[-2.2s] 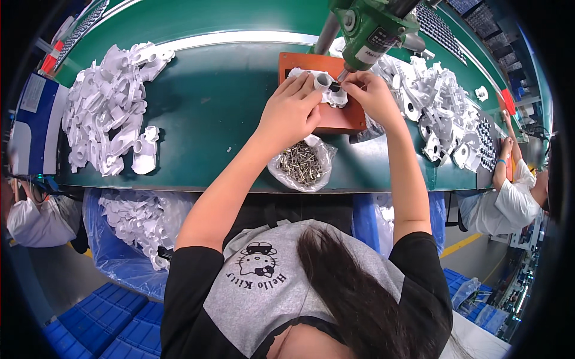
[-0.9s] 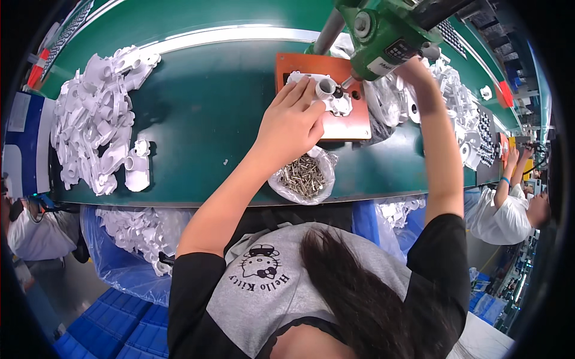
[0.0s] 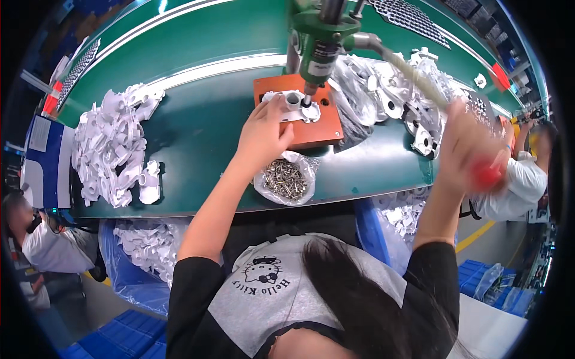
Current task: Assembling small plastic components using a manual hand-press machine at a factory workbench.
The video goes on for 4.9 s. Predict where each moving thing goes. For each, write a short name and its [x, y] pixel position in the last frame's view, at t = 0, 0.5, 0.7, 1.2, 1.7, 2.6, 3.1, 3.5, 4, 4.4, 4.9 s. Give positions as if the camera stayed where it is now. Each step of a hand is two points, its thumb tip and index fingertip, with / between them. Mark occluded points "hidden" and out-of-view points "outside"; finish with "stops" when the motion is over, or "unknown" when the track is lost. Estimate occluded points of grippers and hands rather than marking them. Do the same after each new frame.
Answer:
white plastic housing assembly: [293, 106] [275, 108] [243, 90] [240, 55] [263, 16] stops
white plastic housing with tube: [149, 182] [149, 182] [149, 182] [149, 182] [148, 177] [276, 158] [282, 151] [305, 125] [293, 111] [285, 114] [279, 119]
white plastic cover plate: [423, 142] [423, 142] [414, 135] [419, 132] [414, 137] [295, 160] [291, 153] [309, 125] [294, 113] [288, 115] [286, 118]
metal press lever with red knob: [422, 83] [362, 14] stops
left hand: [287, 123]/[283, 106] [277, 109]/[265, 95] [243, 86]/[228, 86] [214, 52]/[204, 51] [155, 171]/[145, 165] [265, 147]/[277, 137] [265, 143]/[281, 133] [274, 133]/[273, 118] [283, 114]/[273, 103] [266, 118]/[274, 112] [260, 128]/[274, 125]
right hand: [499, 158]/[477, 154] [405, 113]/[399, 96] [411, 148]/[414, 141] [403, 139]/[417, 130] [409, 144]/[414, 130] [301, 195]/[299, 188] [299, 183]/[293, 179] [350, 128]/[340, 121] [316, 120]/[313, 116] [302, 138]/[306, 133] [301, 140]/[305, 136]

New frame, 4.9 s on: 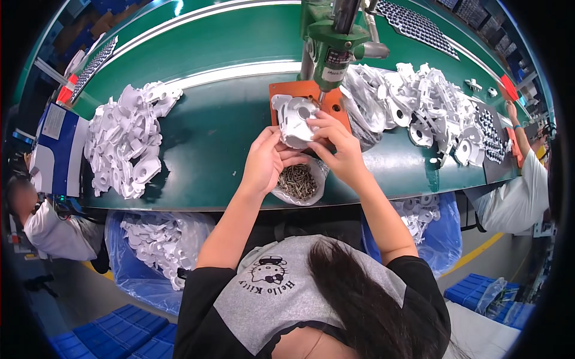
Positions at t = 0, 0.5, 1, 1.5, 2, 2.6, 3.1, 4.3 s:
white plastic housing with tube: [294, 120] [290, 121] [285, 123] [284, 125] [298, 104] [310, 101] [307, 110] [309, 111]
white plastic cover plate: [300, 122] [296, 124] [289, 126] [286, 128] hidden hidden hidden hidden
small black plastic cap: hidden hidden hidden hidden hidden [357, 107] [345, 94] [319, 108]
left hand: [275, 128]/[288, 126] [273, 127]/[286, 126] [265, 121]/[280, 115] [270, 129]/[275, 126] [292, 118]/[294, 113] [304, 116]/[306, 111] [315, 137]/[307, 121] [309, 126]/[308, 117]
right hand: [314, 143]/[317, 138] [313, 146]/[308, 134] [306, 148]/[295, 142] [308, 156]/[297, 151] [357, 104]/[354, 97] [359, 111]/[356, 104] [347, 99]/[346, 90] [300, 177]/[297, 170]

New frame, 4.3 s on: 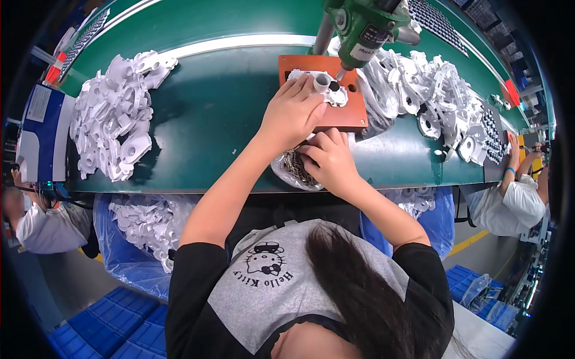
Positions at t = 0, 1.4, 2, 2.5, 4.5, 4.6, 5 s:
white plastic housing with tube: [322, 88] [324, 89] [322, 88] [322, 86] [347, 90] [350, 91] [307, 35]
left hand: [322, 104]/[321, 95] [323, 105]/[319, 95] [325, 110]/[318, 95] [324, 115]/[317, 97] [315, 96]/[305, 68] [309, 90]/[305, 64] [271, 38]/[257, 35]
right hand: [307, 158]/[304, 151] [299, 146]/[305, 142] [348, 102]/[347, 106] [340, 78]/[340, 82] unknown

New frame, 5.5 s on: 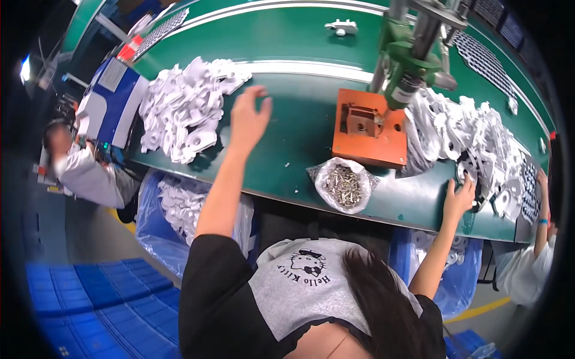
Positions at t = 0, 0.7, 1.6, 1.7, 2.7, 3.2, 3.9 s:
white plastic housing with tube: [201, 141] [216, 138] [355, 162] [354, 164] [367, 177] [361, 178] [373, 184]
white plastic cover plate: [466, 173] [454, 181] [369, 166] [369, 167] [375, 183] [367, 185] [378, 195]
left hand: [266, 99]/[258, 88] [216, 138]/[211, 141] [357, 193]/[348, 178] [354, 190]/[349, 180] [362, 185]/[365, 176] [352, 183]/[355, 174] [359, 204]/[361, 179]
right hand: [453, 180]/[468, 173] [454, 188]/[455, 192] [367, 187]/[367, 180] [374, 181]/[369, 177] [391, 172]/[371, 165] [381, 175]/[363, 173] [382, 177]/[366, 168]

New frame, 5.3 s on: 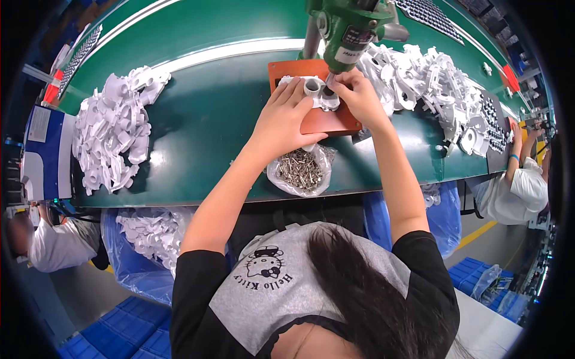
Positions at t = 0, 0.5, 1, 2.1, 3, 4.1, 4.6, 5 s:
right hand: [329, 83]/[332, 85] [328, 82]/[331, 80] [335, 91]/[343, 78] [325, 166]/[325, 162] [351, 83]/[343, 77] [333, 88]/[336, 81] [351, 103]/[345, 87] unknown

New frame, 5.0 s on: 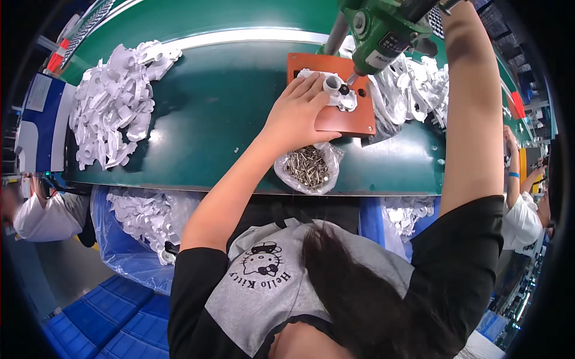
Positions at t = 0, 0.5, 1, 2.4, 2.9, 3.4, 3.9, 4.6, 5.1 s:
white plastic housing with tube: [332, 90] [325, 90] [325, 84] [289, 5] [289, 5] [289, 5] [289, 5] hidden hidden
white plastic housing with tube: hidden hidden hidden [108, 147] [101, 138] [301, 162] [314, 161] [320, 161] [349, 122]
white plastic cover plate: hidden hidden hidden [424, 110] [450, 119] [325, 178] [330, 181] [326, 167] [353, 128]
metal press lever with red knob: hidden [448, 118] [449, 38] hidden [430, 24] stops
left hand: [333, 131]/[328, 97] [331, 129]/[325, 91] [326, 93]/[324, 67] [114, 142]/[108, 132] [102, 141]/[93, 127] [288, 141]/[301, 130] [304, 129]/[315, 127] [313, 131]/[307, 121] [338, 146]/[330, 135]

